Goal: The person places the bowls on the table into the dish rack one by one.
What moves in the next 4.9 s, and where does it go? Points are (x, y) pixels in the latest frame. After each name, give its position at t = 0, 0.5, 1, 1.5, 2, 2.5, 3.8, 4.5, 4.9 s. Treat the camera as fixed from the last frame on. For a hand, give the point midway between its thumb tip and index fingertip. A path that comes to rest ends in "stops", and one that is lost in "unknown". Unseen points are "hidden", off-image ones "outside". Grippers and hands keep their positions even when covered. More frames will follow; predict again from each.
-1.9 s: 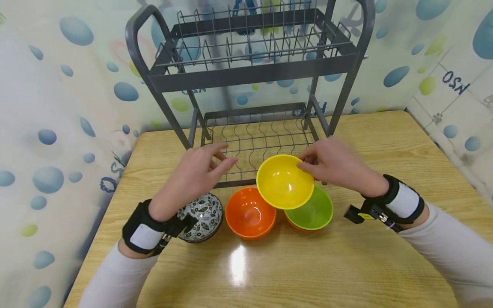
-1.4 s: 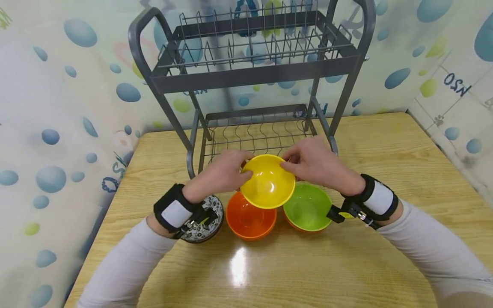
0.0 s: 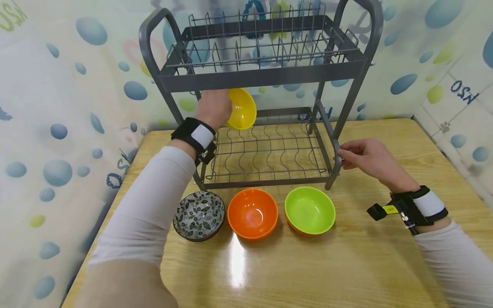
yellow bowl: (240, 110) (231, 111) hidden hidden hidden (229, 134) (218, 126) stops
left hand: (223, 90) (218, 92) (217, 103) (216, 110) (218, 108) (214, 111) (203, 131) (193, 162) (193, 163)
right hand: (334, 152) (334, 152) (334, 152) (335, 153) (334, 153) (334, 153) (334, 153) (334, 153) (336, 163)

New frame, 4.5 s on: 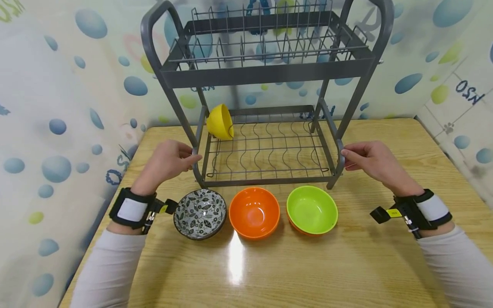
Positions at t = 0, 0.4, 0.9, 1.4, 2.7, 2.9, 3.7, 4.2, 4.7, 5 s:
green bowl: (312, 210) (312, 210) (312, 210) (312, 210) (313, 210) (312, 209) (312, 207) (296, 193) (289, 190) (286, 191)
left hand: (194, 159) (195, 161) (195, 161) (195, 162) (195, 161) (194, 162) (211, 146) (259, 163) (273, 179) (268, 184)
right hand: (338, 153) (340, 163) (322, 194) (316, 195) (315, 192) (314, 192) (314, 188) (305, 175) (303, 175) (299, 176)

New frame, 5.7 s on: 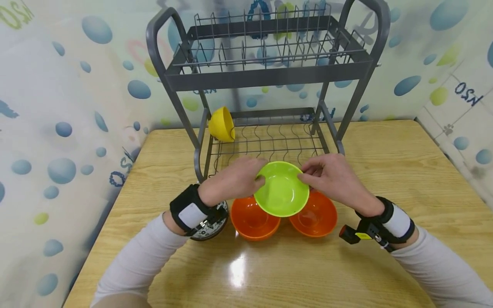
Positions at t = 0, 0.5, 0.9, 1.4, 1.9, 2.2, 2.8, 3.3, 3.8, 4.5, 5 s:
green bowl: (281, 189) (276, 179) (262, 153) (251, 122) (245, 111) (246, 111) (250, 114) (249, 118) (255, 117) (257, 115) (255, 128)
left hand: (263, 177) (260, 160) (247, 137) (233, 107) (228, 86) (231, 81) (236, 102) (235, 105) (239, 105) (244, 113) (246, 117)
right hand: (295, 176) (298, 171) (330, 155) (335, 149) stops

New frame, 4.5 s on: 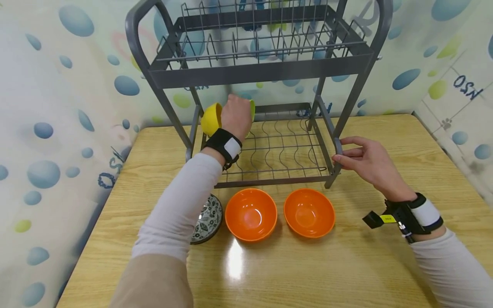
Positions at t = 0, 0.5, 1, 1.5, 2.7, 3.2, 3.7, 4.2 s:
green bowl: (251, 112) (250, 125) (247, 122) (246, 122) stops
left hand: (237, 110) (240, 114) (241, 115) (241, 118) (184, 149) (188, 159) stops
right hand: (332, 150) (333, 150) (333, 150) (333, 150) (332, 149) (332, 151) (334, 157) (328, 192)

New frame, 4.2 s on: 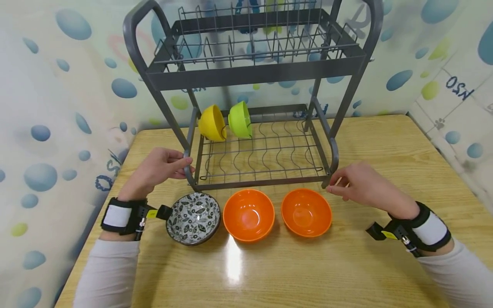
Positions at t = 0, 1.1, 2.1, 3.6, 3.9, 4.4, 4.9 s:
orange bowl: (307, 213) (306, 213) (304, 200) (285, 186) (281, 172) (268, 128) (259, 105)
left hand: (188, 163) (188, 162) (210, 160) (268, 170) (267, 154) (254, 110) (248, 74)
right hand: (324, 192) (309, 204) (306, 186) (290, 173) (301, 166) (333, 148) (329, 153)

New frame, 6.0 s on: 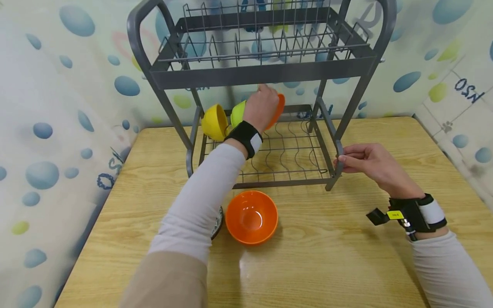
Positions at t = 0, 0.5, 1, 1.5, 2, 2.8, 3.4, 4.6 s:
orange bowl: (277, 110) (283, 104) (285, 104) (282, 102) (278, 102) (276, 129) (273, 122) (270, 119)
left hand: (263, 96) (269, 102) (272, 104) (272, 107) (269, 108) (269, 115) (267, 116) (249, 193)

